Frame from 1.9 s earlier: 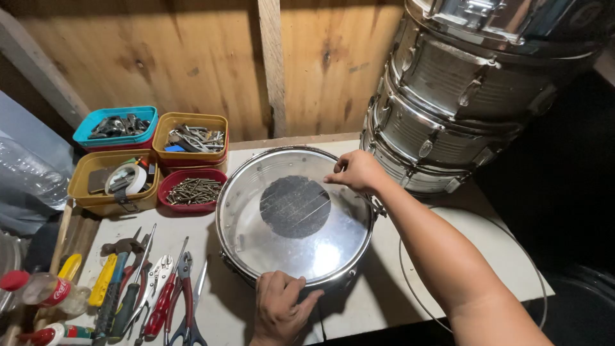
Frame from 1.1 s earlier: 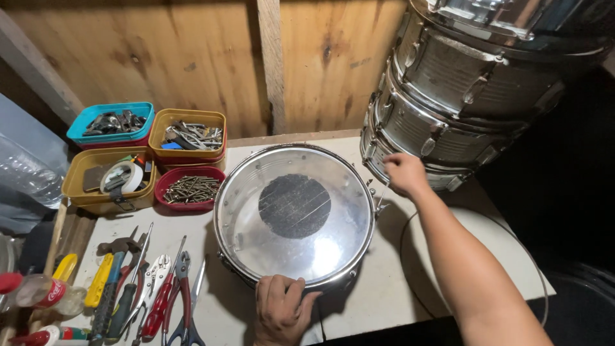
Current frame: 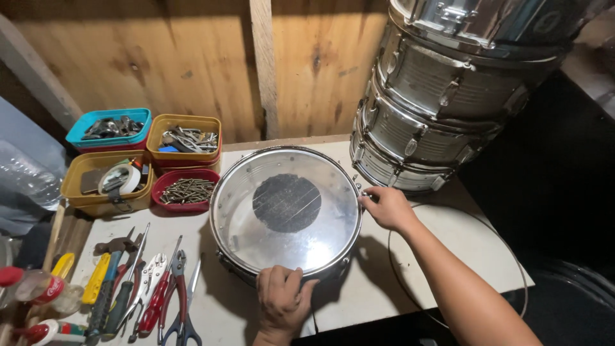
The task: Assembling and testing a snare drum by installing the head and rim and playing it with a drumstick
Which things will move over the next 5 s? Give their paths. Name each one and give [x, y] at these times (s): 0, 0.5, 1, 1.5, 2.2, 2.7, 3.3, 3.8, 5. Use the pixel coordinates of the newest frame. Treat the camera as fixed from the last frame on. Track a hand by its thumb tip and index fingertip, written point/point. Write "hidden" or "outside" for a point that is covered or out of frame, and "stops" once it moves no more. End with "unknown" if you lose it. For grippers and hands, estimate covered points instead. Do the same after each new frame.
metal drum tuning wrench: [367, 194] [367, 237] [371, 244] [369, 242] [381, 229] [381, 240] [326, 246] [364, 201] [371, 202]
left hand: [315, 276]/[299, 275] [330, 267]/[315, 272] [334, 279]/[320, 268] [286, 282]/[265, 261] [299, 286]/[274, 282] [300, 286]/[267, 292] [300, 287]/[269, 292] [299, 286]/[267, 291] [326, 271]/[305, 287]
right hand: [360, 197]/[364, 195] [357, 243]/[354, 236] [360, 252]/[354, 243] [359, 250]/[354, 238] [376, 241]/[384, 225] [408, 277]/[385, 261] [313, 247]/[305, 237] [360, 181]/[355, 178] [362, 203]/[369, 204]

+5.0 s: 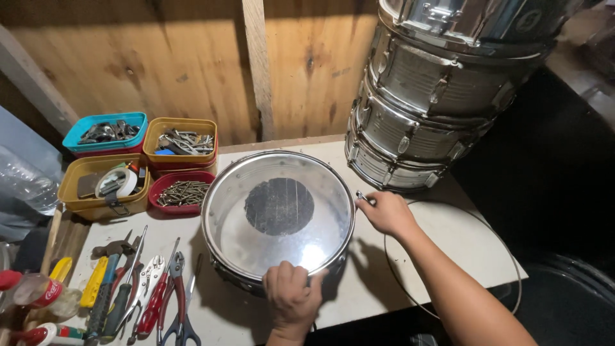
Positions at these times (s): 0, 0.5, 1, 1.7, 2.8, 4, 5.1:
metal drum tuning wrench: [365, 199] [363, 222] [357, 237] [371, 244] [350, 239] [387, 229] [377, 204]
left hand: [322, 268]/[302, 283] [327, 262]/[309, 277] [327, 271]/[314, 266] [286, 284]/[264, 271] [318, 278]/[285, 279] [315, 276]/[290, 276] [335, 271]/[313, 276]
right hand: [356, 200]/[364, 202] [353, 232]/[350, 222] [350, 246]/[347, 236] [388, 254]/[387, 244] [328, 255]/[329, 254] [406, 231]/[406, 233] [371, 206]/[371, 205]

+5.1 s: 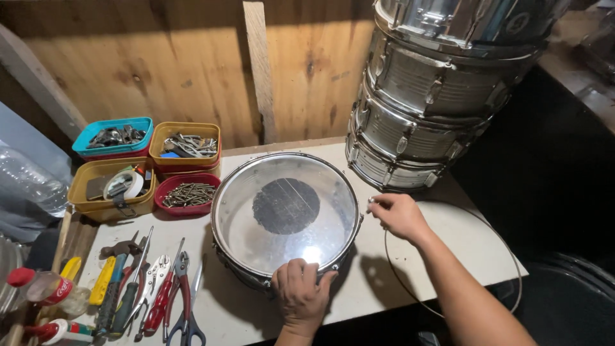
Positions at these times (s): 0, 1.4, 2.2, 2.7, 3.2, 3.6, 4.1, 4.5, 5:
metal drum tuning wrench: [376, 203] [341, 255] [356, 231] [371, 236] [355, 248] [332, 221] [367, 216] [378, 238] [370, 206]
left hand: [335, 269]/[314, 274] [281, 288]/[261, 266] [311, 281]/[285, 275] [310, 281]/[285, 274] [309, 282]/[287, 273] [310, 280]/[285, 275] [309, 282]/[285, 272] [321, 276]/[296, 273] [352, 258]/[334, 252]
right hand: [370, 205]/[370, 205] [335, 264]/[332, 258] [348, 237]/[346, 230] [392, 257]/[381, 232] [359, 285]/[333, 273] [297, 225]/[297, 211] [375, 195]/[377, 197] [396, 253]/[396, 252] [363, 213]/[381, 225]

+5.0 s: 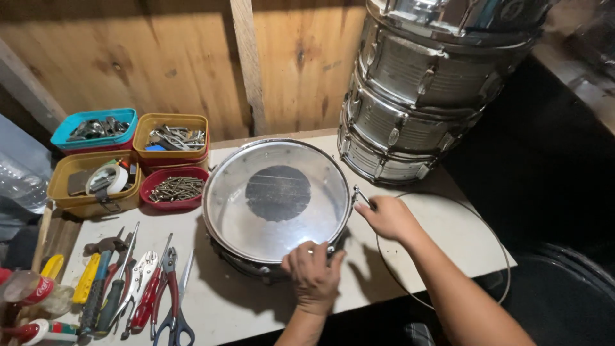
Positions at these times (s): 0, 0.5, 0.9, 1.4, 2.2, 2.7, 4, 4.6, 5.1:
metal drum tuning wrench: [363, 198] [363, 184] [357, 231] [357, 232] [355, 223] [371, 217] [359, 196] [384, 225] [371, 221]
left hand: [344, 251]/[326, 245] [295, 261]/[279, 253] [260, 261]/[246, 245] [268, 271]/[260, 248] [275, 262]/[259, 251] [292, 264]/[269, 262] [298, 267]/[278, 269] [298, 264]/[280, 268] [309, 260]/[291, 275]
right hand: [355, 205]/[374, 218] [356, 187]/[359, 186] [348, 238]/[345, 229] [348, 245]/[340, 235] [362, 234]/[356, 212] [383, 225]/[381, 213] [348, 171]/[348, 167] [409, 230]/[407, 241] [382, 242]/[382, 242]

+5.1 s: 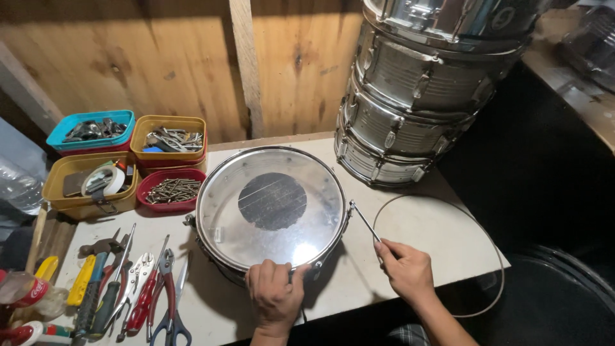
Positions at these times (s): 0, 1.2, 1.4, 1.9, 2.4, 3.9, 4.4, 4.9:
metal drum tuning wrench: [367, 224] [337, 247] [338, 247] [332, 244] [326, 246] [347, 253] [309, 241] [345, 212]
left hand: [307, 263]/[288, 278] [303, 271]/[304, 268] [300, 276]/[297, 272] [260, 269]/[251, 262] [270, 283]/[253, 263] [294, 270]/[267, 282] stops
right hand: [378, 245]/[378, 244] [324, 254]/[320, 247] [326, 257]/[321, 251] [336, 251]/[319, 254] [335, 246]/[313, 250] [351, 302]/[342, 296] [284, 254]/[286, 240] [346, 189]/[345, 186]

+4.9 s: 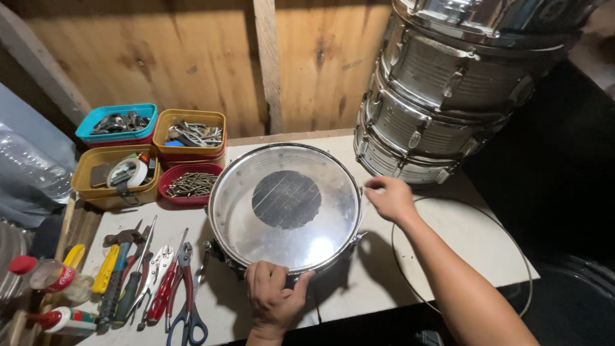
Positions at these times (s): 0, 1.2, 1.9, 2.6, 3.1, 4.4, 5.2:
snare drum with clear head and black dot: [285, 209] [294, 203] [295, 202] [294, 201] [294, 201] [306, 209] [306, 208]
metal drum tuning wrench: [364, 213] [379, 204] [359, 241] [369, 242] [376, 244] [399, 223] [396, 241]
left hand: [310, 271]/[285, 282] [354, 250]/[334, 252] [269, 264]/[253, 255] [258, 264]/[245, 245] [262, 262]/[251, 241] [331, 276]/[305, 274] [332, 273]/[304, 275]
right hand: [367, 190]/[366, 187] [369, 211]/[381, 205] [335, 254]/[334, 249] [337, 255]/[333, 251] [336, 250]/[338, 247] [400, 232]/[400, 220] [405, 289]/[385, 281]

